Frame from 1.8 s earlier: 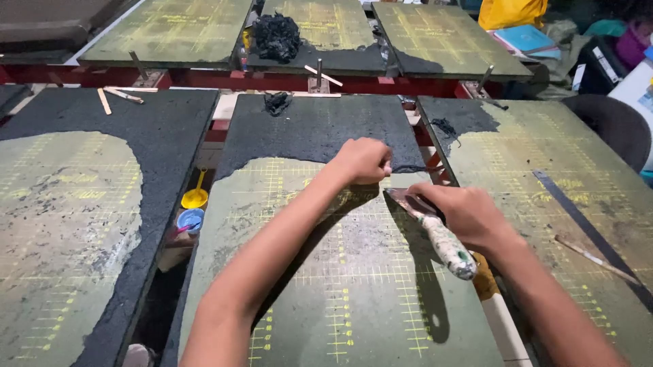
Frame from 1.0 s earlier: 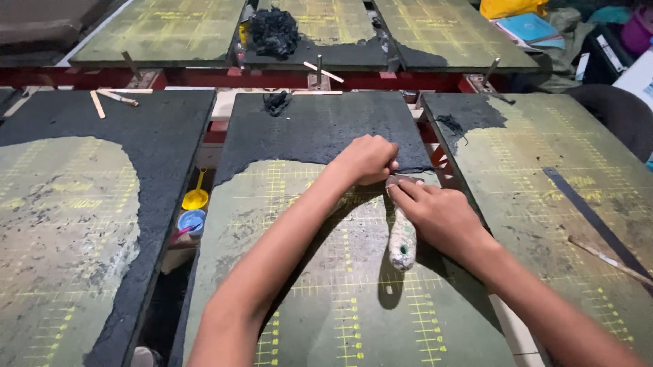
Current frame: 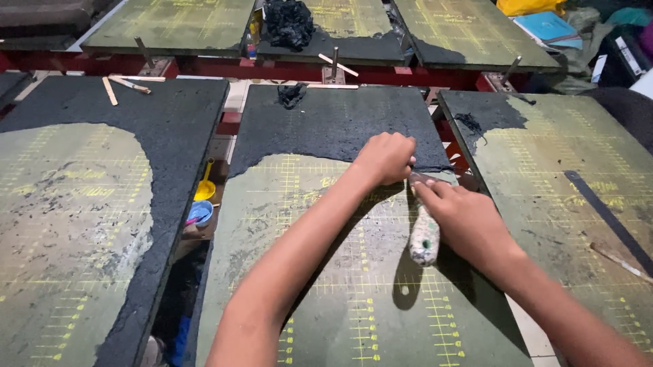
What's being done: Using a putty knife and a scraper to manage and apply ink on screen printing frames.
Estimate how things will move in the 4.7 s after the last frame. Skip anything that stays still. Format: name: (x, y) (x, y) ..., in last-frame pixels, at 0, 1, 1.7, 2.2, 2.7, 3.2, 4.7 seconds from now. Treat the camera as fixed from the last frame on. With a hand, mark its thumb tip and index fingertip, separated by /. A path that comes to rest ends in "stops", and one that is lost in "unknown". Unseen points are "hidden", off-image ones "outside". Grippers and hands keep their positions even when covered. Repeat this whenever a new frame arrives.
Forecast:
putty knife with paint-stained white handle: (424, 220) (448, 218) (484, 200) (498, 202) (504, 201) (494, 211) (458, 212)
left hand: (410, 161)/(403, 155) (408, 158)/(403, 155) (410, 152)/(410, 148) (444, 167)/(418, 162) (463, 162)/(424, 166) (453, 158)/(428, 157) (456, 153)/(431, 150)
right hand: (436, 208)/(419, 187) (468, 217)/(426, 184) (513, 224)/(456, 179) (509, 229)/(471, 183) (504, 211)/(487, 189) (495, 208)/(470, 191) (491, 209)/(432, 178)

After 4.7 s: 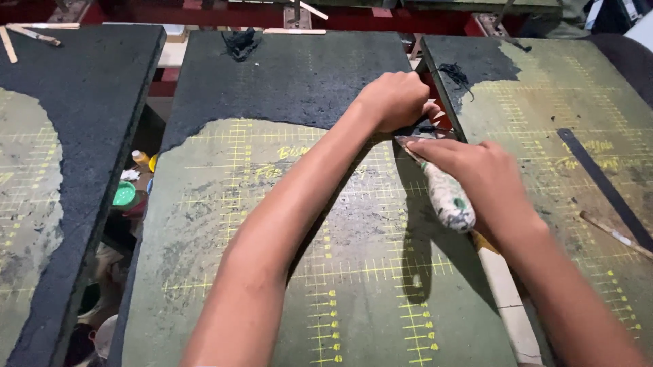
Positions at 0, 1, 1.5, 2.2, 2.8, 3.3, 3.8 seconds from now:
putty knife with paint-stained white handle: (439, 186) (464, 179) (464, 187) (378, 193) (366, 121) (365, 101) (376, 92)
left hand: (439, 113)/(410, 110) (364, 131)/(356, 128) (356, 129)/(342, 134) (298, 163)/(308, 144) (335, 132)/(336, 128) (334, 122)/(333, 124) (347, 135)/(337, 126)
right hand: (477, 181)/(408, 146) (502, 200)/(446, 149) (504, 190)/(445, 151) (381, 185)/(345, 168) (363, 131)/(358, 135) (355, 125)/(374, 137) (370, 137)/(388, 141)

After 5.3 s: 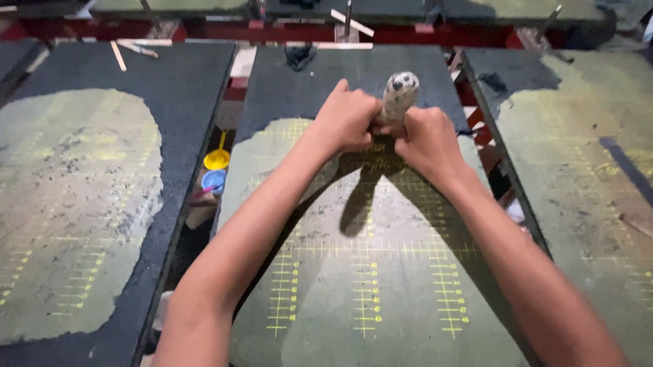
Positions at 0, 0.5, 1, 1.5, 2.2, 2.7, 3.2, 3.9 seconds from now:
putty knife with paint-stained white handle: (395, 105) (395, 98) (378, 104) (373, 103) (422, 126) (427, 86) (426, 111) (471, 74)
left hand: (366, 133)/(369, 126) (367, 125)/(371, 117) (369, 131)/(358, 119) (352, 119)/(352, 121) (393, 146)/(401, 123) (401, 126)/(396, 122) (398, 134)/(399, 127) (432, 123)/(423, 114)
right hand: (400, 134)/(415, 143) (409, 131)/(404, 134) (391, 134)/(389, 136) (389, 130)/(397, 134) (428, 145)/(440, 149) (430, 132)/(440, 130) (423, 132)/(441, 145) (473, 128)/(485, 130)

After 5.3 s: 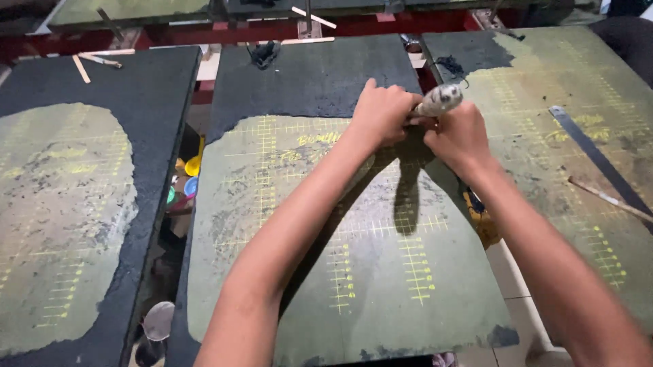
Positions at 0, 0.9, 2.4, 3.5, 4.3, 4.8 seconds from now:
putty knife with paint-stained white handle: (431, 106) (423, 106) (427, 101) (452, 98) (454, 82) (409, 106)
left hand: (404, 128)/(411, 113) (395, 129)/(403, 113) (399, 111)/(403, 105) (416, 114)/(422, 102) (419, 113)/(420, 99) (390, 124)/(379, 119)
right hand: (432, 126)/(435, 128) (429, 129)/(433, 135) (410, 113)/(426, 118) (429, 111)/(432, 114) (453, 117)/(443, 109) (413, 124)/(417, 128)

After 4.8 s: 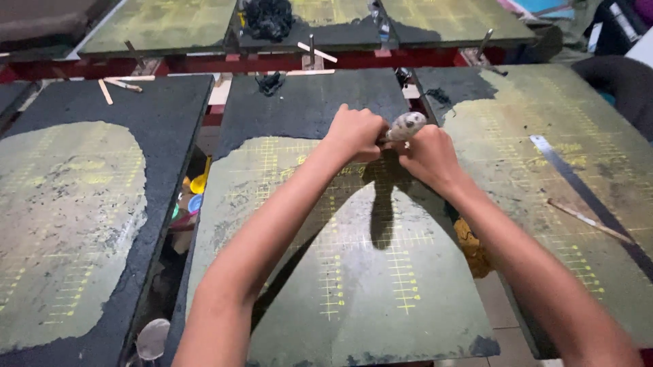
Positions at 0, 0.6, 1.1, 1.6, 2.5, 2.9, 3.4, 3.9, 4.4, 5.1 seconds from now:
putty knife with paint-stained white handle: (400, 131) (398, 96) (384, 138) (383, 96) (354, 133) (342, 111) (323, 126) (339, 92) (345, 114) (375, 129)
left hand: (383, 147)/(373, 142) (380, 131)/(374, 121) (359, 153)/(361, 137) (364, 135)/(359, 118) (336, 148)/(335, 136) (313, 129)/(315, 133) (298, 136)/(305, 131) (312, 120)/(309, 122) (317, 135)/(325, 130) (354, 143)/(355, 135)
right hand: (403, 147)/(407, 151) (401, 134)/(409, 130) (388, 150)/(394, 152) (387, 133)/(394, 131) (364, 146)/(349, 140) (354, 136)/(354, 141) (337, 139)/(333, 142) (336, 123)/(355, 134) (359, 134)/(368, 143) (379, 141)/(380, 147)

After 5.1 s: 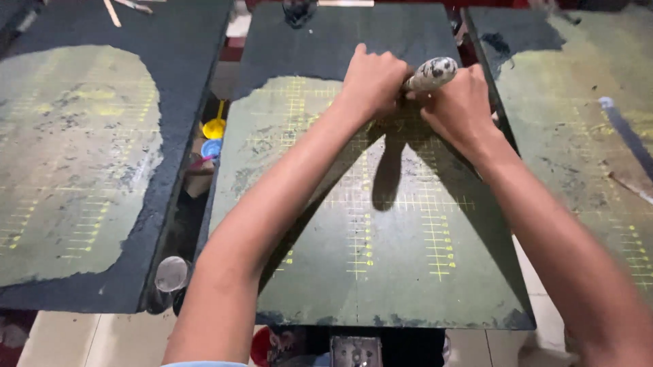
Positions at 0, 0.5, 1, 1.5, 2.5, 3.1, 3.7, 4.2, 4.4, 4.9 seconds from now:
putty knife with paint-stained white handle: (425, 79) (430, 51) (437, 76) (462, 65) (493, 77) (489, 68) (492, 89) (499, 86) (495, 88) (501, 85)
left hand: (397, 94)/(399, 85) (391, 83)/(393, 75) (411, 88)/(417, 78) (417, 88)/(426, 83) (443, 96)/(452, 94) (443, 90)/(452, 86) (449, 100)/(459, 91) (452, 78)/(460, 83) (458, 90)/(453, 94) (454, 89)/(461, 91)
right hand: (427, 94)/(428, 101) (421, 82)/(437, 91) (448, 104)/(457, 105) (466, 92)/(468, 100) (487, 105)/(482, 110) (486, 96)/(487, 104) (490, 108)/(491, 117) (500, 96)/(481, 96) (501, 107)/(496, 115) (496, 101)/(485, 100)

